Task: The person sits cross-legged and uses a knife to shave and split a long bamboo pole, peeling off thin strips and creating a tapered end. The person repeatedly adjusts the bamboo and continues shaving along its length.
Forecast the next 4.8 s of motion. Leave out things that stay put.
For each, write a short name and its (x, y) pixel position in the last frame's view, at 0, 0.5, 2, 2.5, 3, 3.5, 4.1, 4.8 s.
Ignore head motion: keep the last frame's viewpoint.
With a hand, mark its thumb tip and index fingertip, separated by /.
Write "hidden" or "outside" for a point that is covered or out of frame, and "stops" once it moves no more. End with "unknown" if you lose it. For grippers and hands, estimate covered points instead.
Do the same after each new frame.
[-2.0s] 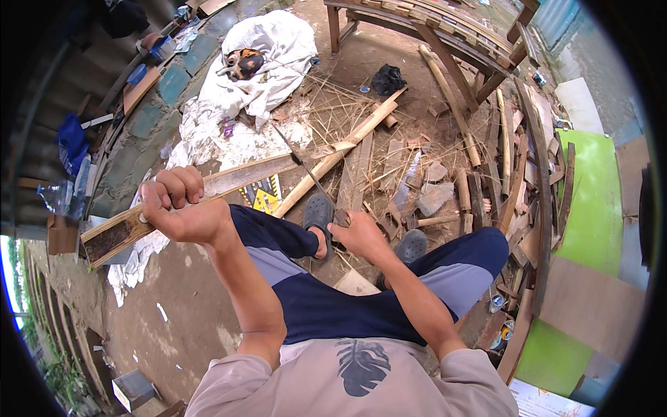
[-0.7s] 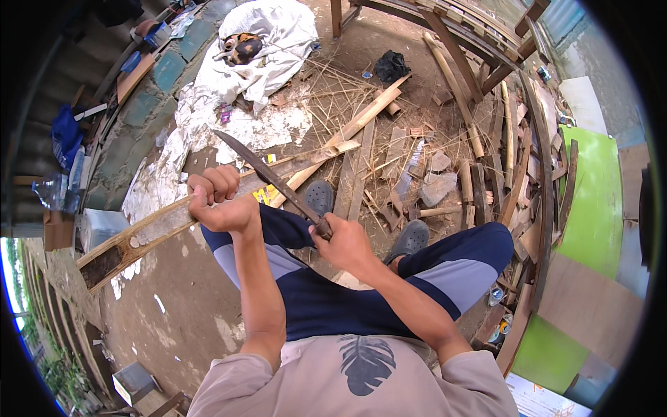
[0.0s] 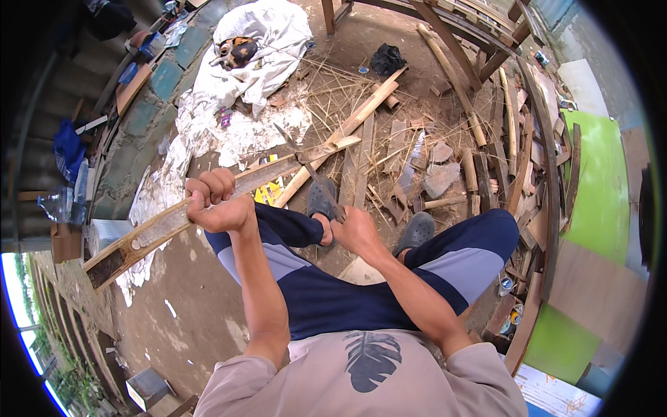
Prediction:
split bamboo slat: (241, 183) (245, 178) (244, 183) (245, 181) (241, 168) (239, 163) (233, 169) (234, 155)
long knife with wooden handle: (312, 172) (308, 177) (268, 193) (288, 184) (305, 164) (345, 158) (337, 157) (337, 159)
left hand: (197, 190)/(208, 201) (194, 188)/(207, 196) (193, 200)/(204, 206) (194, 196)/(203, 203) (188, 177)/(198, 187) (188, 167)/(196, 180) (184, 175)/(190, 190) (181, 156)/(186, 175)
right hand: (334, 221)/(342, 218) (330, 227)/(339, 228) (322, 225)/(329, 221) (332, 217)/(337, 213) (338, 199)/(342, 197) (347, 191)/(352, 191) (354, 191)/(359, 192) (345, 196)/(349, 203)

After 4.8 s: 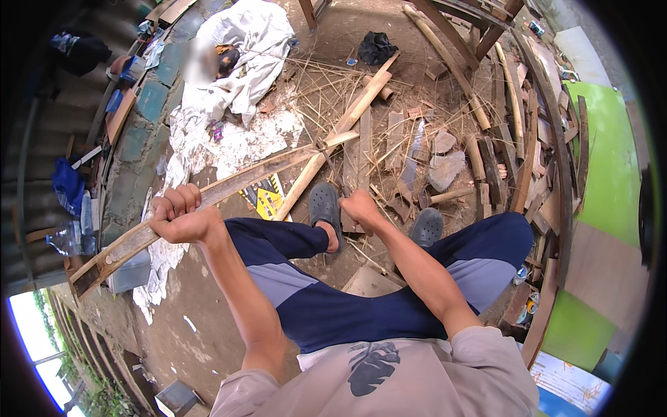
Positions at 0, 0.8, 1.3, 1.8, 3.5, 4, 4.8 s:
split bamboo slat: (215, 194) (230, 167) (230, 155) (238, 158) (242, 168) (240, 166) (245, 162)
long knife with wooden handle: (331, 167) (331, 188) (298, 173) (322, 181) (328, 180) (323, 175) (334, 180)
left hand: (161, 206)/(172, 222) (182, 136)/(197, 157) (181, 122)/(199, 145) (186, 125)/(200, 152) (184, 137)/(196, 166) (184, 144)/(197, 170) (190, 136)/(203, 165)
right hand: (344, 205)/(349, 211) (337, 218)/(352, 234) (324, 218)/(336, 220) (334, 223)/(343, 229) (345, 222)/(350, 221) (344, 219)/(350, 217) (334, 217)/(339, 226)

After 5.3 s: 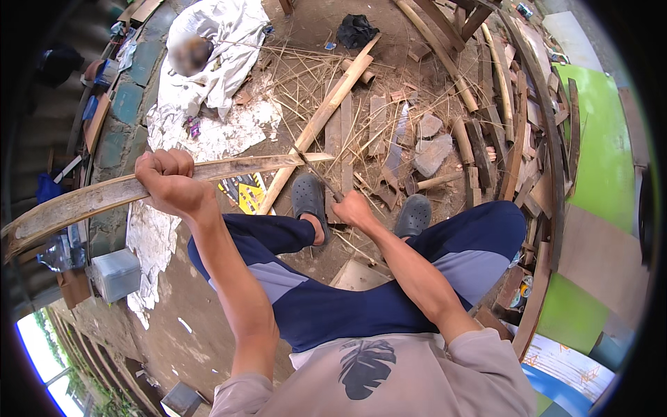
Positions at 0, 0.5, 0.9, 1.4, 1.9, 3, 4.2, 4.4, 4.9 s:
split bamboo slat: (208, 171) (206, 180) (208, 176) (206, 169) (205, 167) (197, 179) (192, 184) (194, 192) (199, 205)
long knife with wooden handle: (316, 172) (318, 172) (325, 174) (333, 177) (318, 175) (341, 176) (344, 180) (350, 180) (263, 199)
left hand: (142, 155)/(159, 183) (137, 170)/(154, 195) (137, 171)/(155, 195) (135, 161)/(151, 186) (137, 152)/(153, 177) (132, 169)/(147, 191) (130, 181)/(144, 200) (132, 198)/(148, 207) (145, 213)/(162, 218)
right hand: (331, 209)/(336, 210) (335, 211)/(341, 213) (335, 208)/(340, 209) (341, 207)/(343, 206) (341, 209)/(344, 209) (358, 205)/(362, 207) (342, 205)/(348, 209) (347, 197)/(353, 205) (298, 248)/(309, 242)

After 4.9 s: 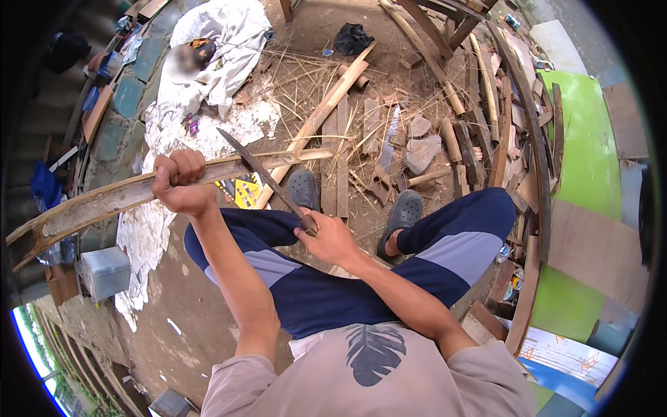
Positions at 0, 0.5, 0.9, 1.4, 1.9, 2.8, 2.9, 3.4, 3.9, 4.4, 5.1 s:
split bamboo slat: (214, 170) (224, 171) (221, 168) (215, 167) (208, 156) (205, 165) (203, 166) (207, 164) (214, 159) (211, 150) (193, 85)
long knife with wooden handle: (269, 180) (281, 173) (305, 178) (337, 185) (338, 179) (298, 168) (295, 167) (277, 172) (315, 164) (346, 169) (392, 146)
left hand: (159, 170)/(173, 181) (169, 176)/(182, 186) (161, 169)/(174, 181) (153, 166)/(166, 179) (148, 147)/(157, 166) (152, 160)/(156, 178) (151, 159)/(155, 177) (153, 157)/(158, 176) (158, 149)/(163, 168) (157, 133)/(161, 152) (208, 87)/(223, 81)
right hand: (301, 229)/(311, 225) (312, 221)/(317, 221) (325, 217)/(330, 216) (350, 211)/(353, 219) (345, 205)/(346, 213) (317, 206)/(322, 206) (316, 206)/(321, 204) (315, 204)/(320, 205) (334, 199)/(337, 198) (357, 199)/(361, 203) (401, 185)/(411, 183)

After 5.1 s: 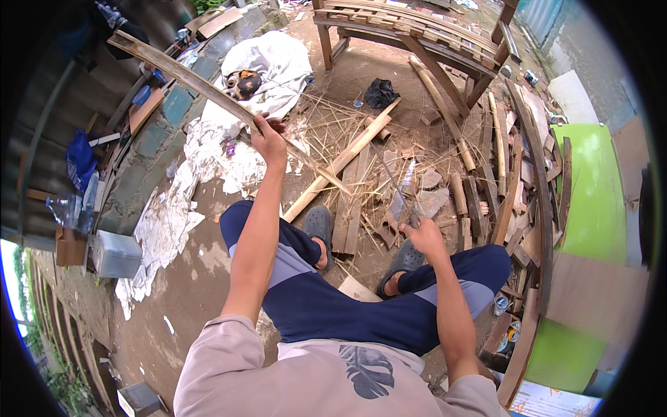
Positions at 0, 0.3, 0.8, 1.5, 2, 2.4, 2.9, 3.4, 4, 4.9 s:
split bamboo slat: (242, 113) (268, 143) (275, 153) (258, 163) (252, 166) (242, 168) (249, 156) (252, 151) (232, 176) (228, 201)
long knife with wooden handle: (398, 191) (400, 158) (372, 149) (368, 156) (373, 154) (391, 147) (394, 147) (346, 185) (290, 194) (279, 213)
left hand: (253, 117)/(266, 115) (227, 120)/(243, 116) (220, 136)/(245, 129) (193, 148)/(226, 146) (183, 154)/(222, 148) (179, 163)/(215, 155) (225, 152)/(249, 147) (214, 139)/(244, 138) (157, 178)/(195, 159) (152, 230)/(187, 202)
right hand: (402, 226)/(412, 226) (398, 210)/(405, 203) (382, 209)/(392, 202) (369, 213)/(378, 207) (365, 213)/(373, 208) (382, 200)/(387, 195) (383, 197)/(388, 198) (350, 221)/(362, 224) (317, 245)/(330, 243) (309, 269)/(318, 266)

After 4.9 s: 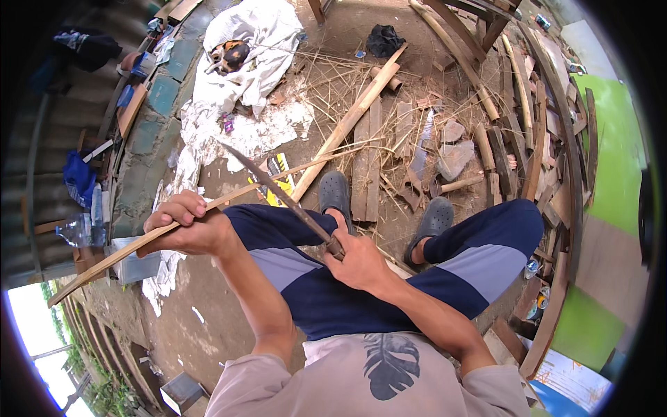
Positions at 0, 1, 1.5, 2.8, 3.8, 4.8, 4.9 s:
split bamboo slat: (215, 203) (209, 186) (207, 173) (211, 158) (208, 156) (218, 157) (218, 156)
long knife with wooden handle: (283, 196) (338, 178) (366, 173) (368, 166) (378, 170) (339, 169) (343, 172)
left hand: (138, 259)/(167, 217) (126, 236)/(159, 195) (119, 218)/(150, 181) (109, 197)/(141, 168) (109, 187)/(140, 157) (110, 189)/(149, 157) (110, 190)/(148, 157)
right hand: (327, 257)/(337, 252) (351, 215)/(359, 214) (371, 202)/(378, 204) (379, 193)/(383, 194) (386, 195)/(392, 207) (348, 200)/(353, 202) (348, 199)/(354, 201)

